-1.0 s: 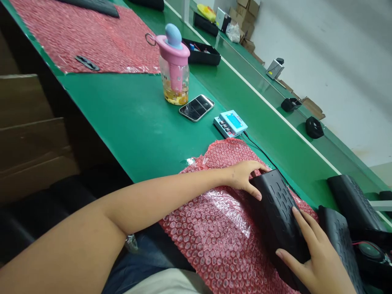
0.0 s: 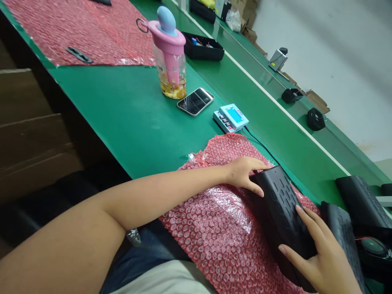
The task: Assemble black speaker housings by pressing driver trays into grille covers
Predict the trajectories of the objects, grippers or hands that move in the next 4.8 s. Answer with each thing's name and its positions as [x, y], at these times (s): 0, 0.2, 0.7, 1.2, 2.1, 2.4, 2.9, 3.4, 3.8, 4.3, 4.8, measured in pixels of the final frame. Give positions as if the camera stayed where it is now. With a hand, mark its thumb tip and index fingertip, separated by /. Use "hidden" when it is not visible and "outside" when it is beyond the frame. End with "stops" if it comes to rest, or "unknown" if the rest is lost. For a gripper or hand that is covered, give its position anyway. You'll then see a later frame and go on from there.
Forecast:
black speaker housing with grille cover: [284, 222] [283, 221] [282, 220] [283, 222] [289, 230] [291, 229] [291, 227] [290, 228] [287, 227] [285, 226] [286, 220]
right hand: [285, 241]/[296, 208] [284, 240]/[296, 207] [281, 239]/[295, 209] [284, 243]/[297, 210] [304, 230]/[317, 191] [282, 223]/[291, 191] [282, 221]/[290, 190] [281, 222]/[289, 191] [278, 219]/[288, 189] stops

